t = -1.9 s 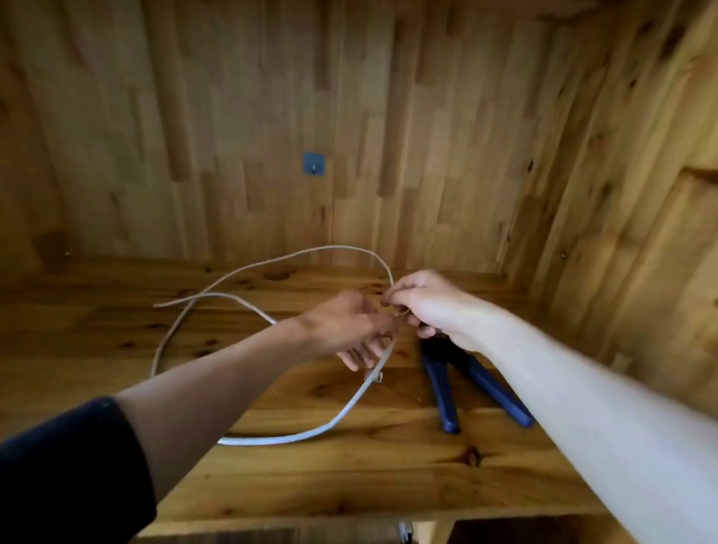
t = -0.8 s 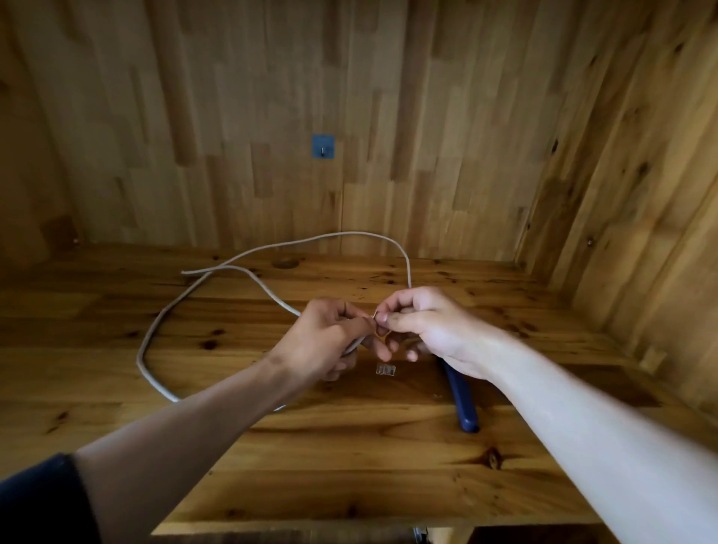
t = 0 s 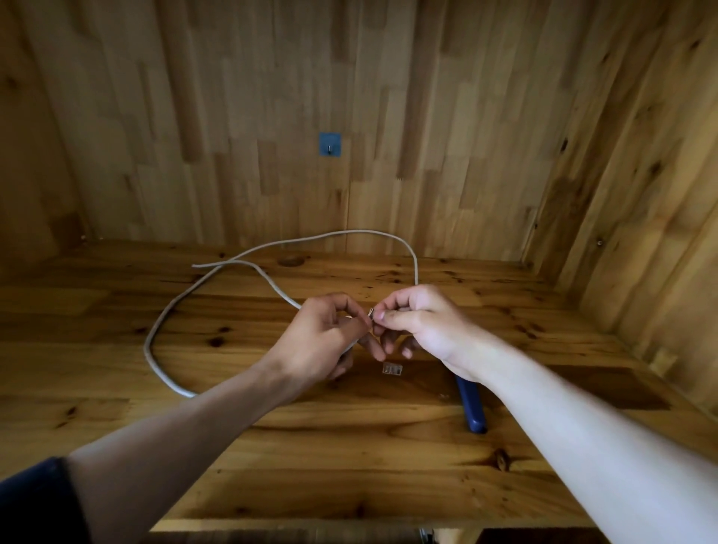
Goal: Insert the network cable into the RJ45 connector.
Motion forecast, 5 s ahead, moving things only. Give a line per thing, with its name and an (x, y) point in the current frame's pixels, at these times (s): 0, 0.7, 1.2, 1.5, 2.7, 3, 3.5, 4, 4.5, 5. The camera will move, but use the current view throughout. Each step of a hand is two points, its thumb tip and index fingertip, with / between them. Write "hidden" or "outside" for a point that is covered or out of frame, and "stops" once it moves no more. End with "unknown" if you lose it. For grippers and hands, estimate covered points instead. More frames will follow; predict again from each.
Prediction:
left hand: (366, 320)/(366, 326) (365, 318)/(370, 328) (369, 325)/(368, 330) (368, 315)/(369, 327) (368, 319)/(367, 336) (369, 318)/(372, 339) (372, 317)/(374, 335) (374, 315)/(371, 327) stops

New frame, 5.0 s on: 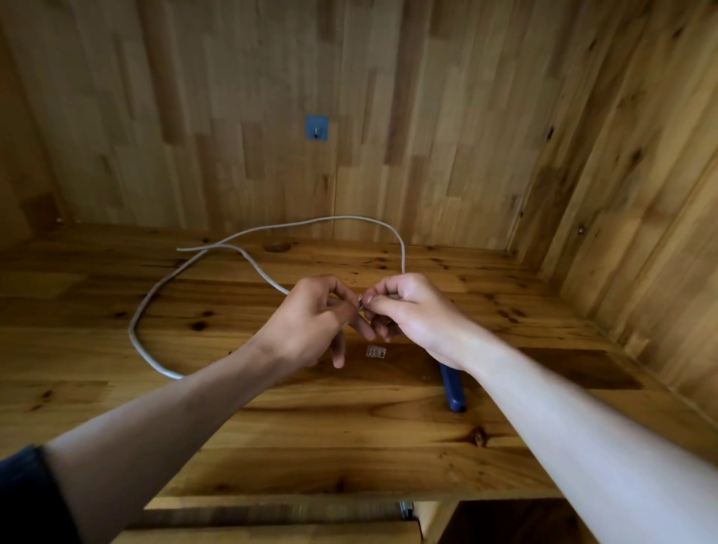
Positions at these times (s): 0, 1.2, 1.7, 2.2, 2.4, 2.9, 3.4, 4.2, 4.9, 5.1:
left hand: (355, 302)/(355, 310) (357, 300)/(358, 314) (362, 306)/(360, 316) (365, 310)/(363, 326) (361, 319)/(362, 331) (358, 314)/(360, 323) (361, 320)/(365, 331) (366, 319)/(372, 328) (367, 313)/(380, 322) (370, 313)/(381, 327)

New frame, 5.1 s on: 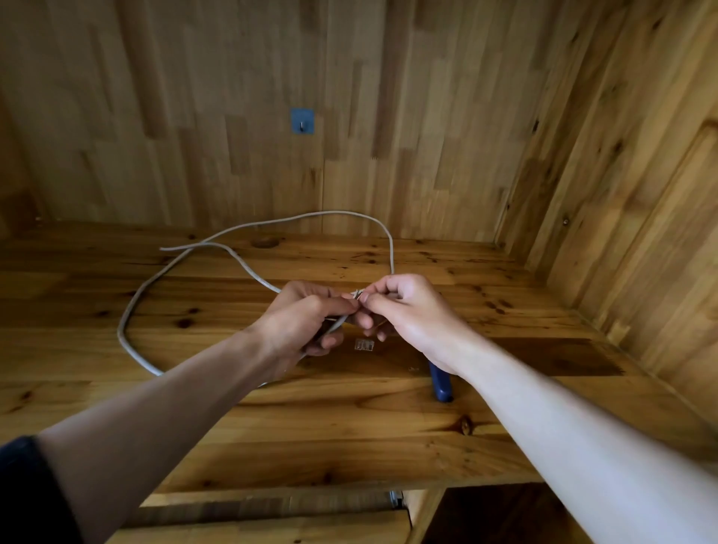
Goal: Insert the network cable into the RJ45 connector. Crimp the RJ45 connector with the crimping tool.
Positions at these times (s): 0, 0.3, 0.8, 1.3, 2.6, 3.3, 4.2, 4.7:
blue-handled crimping tool: (440, 376) (440, 376) (440, 376) (440, 376) (440, 376) (440, 376) (440, 376) (445, 335)
left hand: (357, 306)/(368, 320) (357, 305)/(369, 315) (355, 305)/(368, 318) (358, 302)/(364, 324) (363, 318)/(370, 333) (376, 322)/(378, 344) (376, 327)/(385, 347) (382, 335)/(391, 349)
right hand: (359, 297)/(355, 306) (358, 296)/(354, 305) (360, 294)/(357, 303) (364, 295)/(358, 307) (361, 305)/(361, 322) (371, 302)/(373, 318) (416, 322)/(429, 297) (410, 337)/(450, 332)

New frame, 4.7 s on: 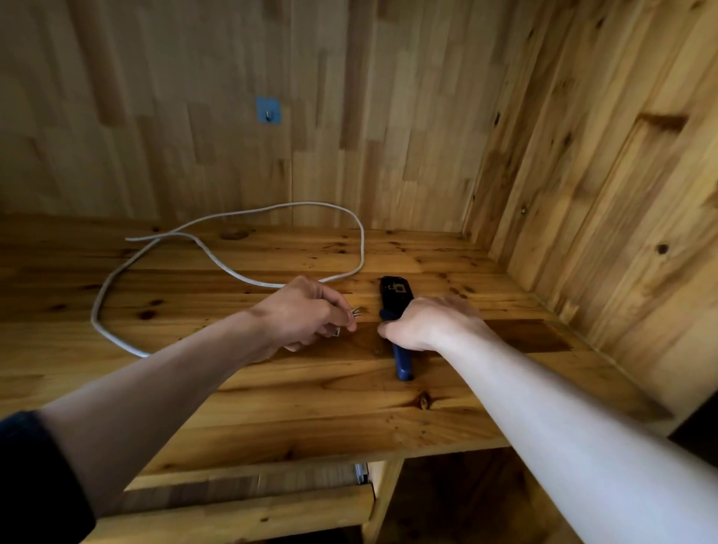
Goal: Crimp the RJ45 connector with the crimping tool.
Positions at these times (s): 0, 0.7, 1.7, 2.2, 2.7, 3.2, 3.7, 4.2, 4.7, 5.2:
blue-handled crimping tool: (399, 314) (408, 256) (368, 285) stops
left hand: (346, 320)/(355, 333) (346, 303)/(354, 313) (345, 294)/(350, 314) stops
right hand: (375, 322)/(415, 317) (410, 235)/(382, 271) (382, 327)/(357, 321) (375, 331)/(356, 322) (368, 332)/(354, 322) (371, 336)/(356, 321) stops

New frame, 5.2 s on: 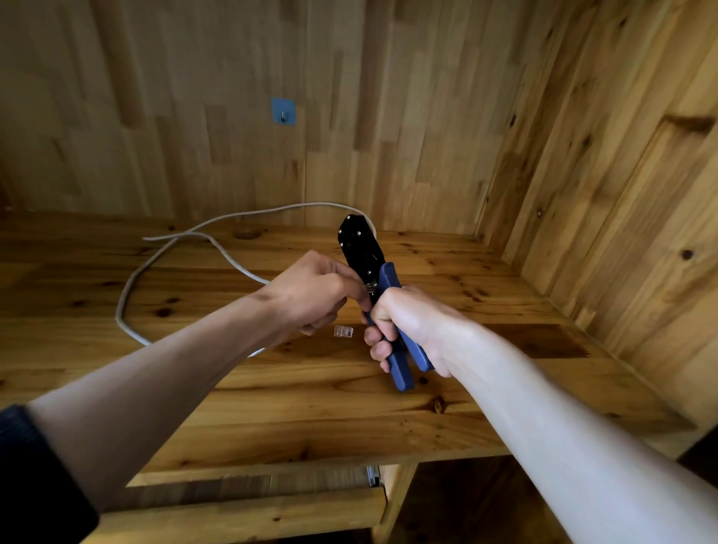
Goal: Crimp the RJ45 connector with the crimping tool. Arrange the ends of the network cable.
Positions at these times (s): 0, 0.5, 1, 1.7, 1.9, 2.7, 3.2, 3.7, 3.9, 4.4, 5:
blue-handled crimping tool: (383, 289) (381, 291) (383, 287) (396, 275) (400, 280) (400, 315) (398, 364) stops
clear RJ45 connector: (343, 332) (343, 332) (343, 332) (343, 332) (343, 332) (343, 332) (341, 331) (347, 296) (337, 297) (328, 306) (327, 305)
left hand: (357, 295)/(365, 312) (358, 299)/(369, 313) (355, 303)/(364, 317) (363, 288)/(375, 303) (363, 289)/(376, 306) (357, 296)/(363, 318) (337, 298)/(343, 321) (331, 310)/(326, 315) (321, 313)/(323, 316) (320, 317)/(319, 314) (314, 311)/(321, 315)
right hand: (389, 338)/(371, 320) (388, 339)/(374, 326) (391, 335)/(373, 322) (391, 316)/(381, 308) (386, 313)/(397, 298) (379, 323)/(428, 312) (333, 327)/(342, 323) (343, 294)/(333, 284) (339, 292)/(329, 299) (326, 303)/(324, 313) (331, 301)/(325, 311)

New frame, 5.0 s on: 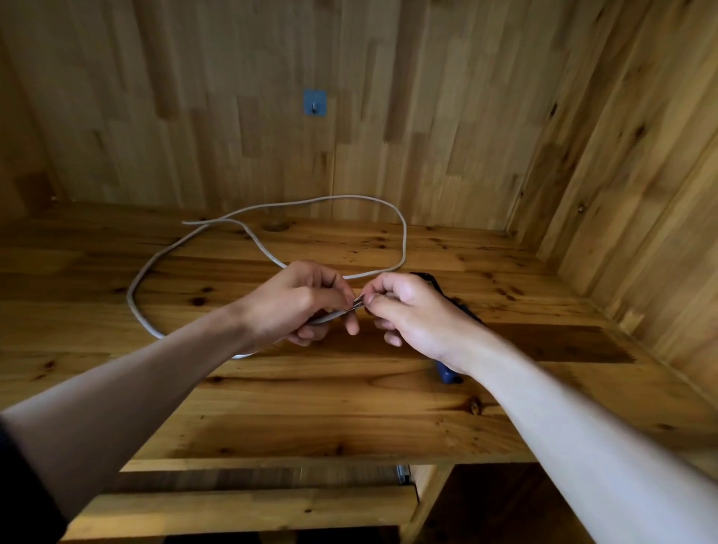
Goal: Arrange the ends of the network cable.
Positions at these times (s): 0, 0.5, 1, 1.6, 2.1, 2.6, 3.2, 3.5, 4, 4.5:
white network cable: (256, 206) (257, 206) (256, 207) (256, 207) (255, 209) (252, 213) (246, 217) stops
clear RJ45 connector: (363, 299) (366, 295) (363, 291) (367, 287) (367, 292) hidden hidden hidden (350, 291) (350, 293)
left hand: (348, 305)/(355, 309) (355, 296)/(353, 308) (357, 290)/(354, 299) (362, 286)/(357, 299) (360, 288)/(356, 302) (352, 292)/(351, 309) (348, 297)/(350, 317) (348, 291)/(344, 316) (349, 286)/(347, 306) (348, 293)/(344, 310)
right hand: (364, 296)/(358, 306) (366, 294)/(358, 301) (364, 288)/(357, 294) (364, 282)/(356, 289) (362, 283)/(357, 294) (359, 287)/(351, 296) (361, 294)/(350, 305) (362, 289)/(348, 300) (359, 289)/(348, 295) (353, 280)/(343, 300)

